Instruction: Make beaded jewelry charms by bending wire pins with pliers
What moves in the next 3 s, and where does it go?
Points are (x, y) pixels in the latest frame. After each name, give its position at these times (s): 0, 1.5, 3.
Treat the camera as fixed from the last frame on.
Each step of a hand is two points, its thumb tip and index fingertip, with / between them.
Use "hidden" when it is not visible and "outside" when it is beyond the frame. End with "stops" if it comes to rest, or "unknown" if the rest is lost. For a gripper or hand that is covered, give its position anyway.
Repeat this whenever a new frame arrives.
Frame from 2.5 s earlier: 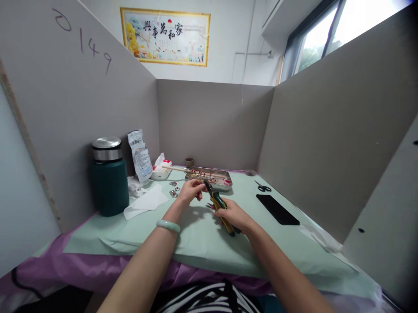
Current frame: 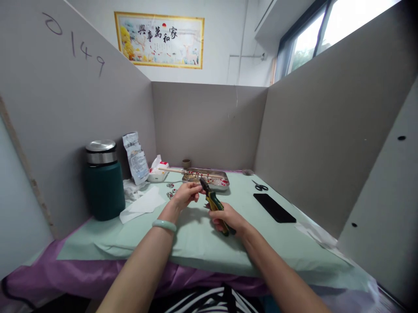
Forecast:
green and yellow cutting pliers: (214, 203) (213, 199) (210, 195)
right hand: (210, 215)/(209, 208) (216, 216)/(216, 209) (217, 212)/(217, 199)

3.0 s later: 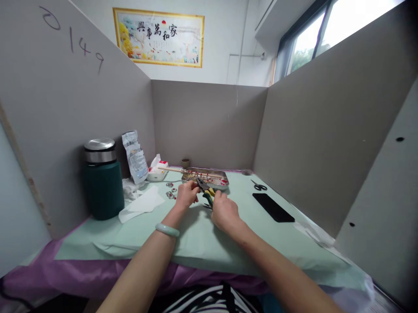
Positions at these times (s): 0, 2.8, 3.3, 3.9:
green and yellow cutting pliers: (209, 195) (214, 193) (216, 197) (220, 198)
beaded charm on wire pin: (198, 185) (207, 178) (206, 180) (203, 185)
right hand: (217, 211)/(216, 199) (210, 208)/(208, 209) (211, 207)/(210, 207) (213, 208)/(216, 211)

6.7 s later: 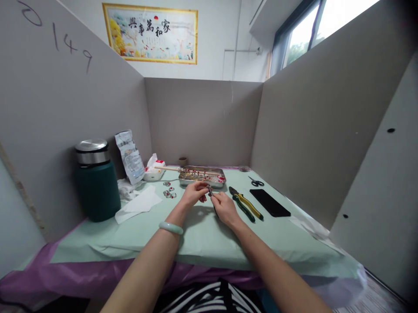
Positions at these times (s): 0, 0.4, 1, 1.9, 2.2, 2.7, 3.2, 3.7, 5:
left hand: (212, 189)/(209, 186) (212, 188)/(210, 185) (215, 187)/(214, 194) (216, 190)/(214, 190) (210, 185)/(212, 185) (204, 181)/(206, 177) (203, 183)/(206, 178) (203, 179)/(201, 182) (206, 185)/(207, 186)

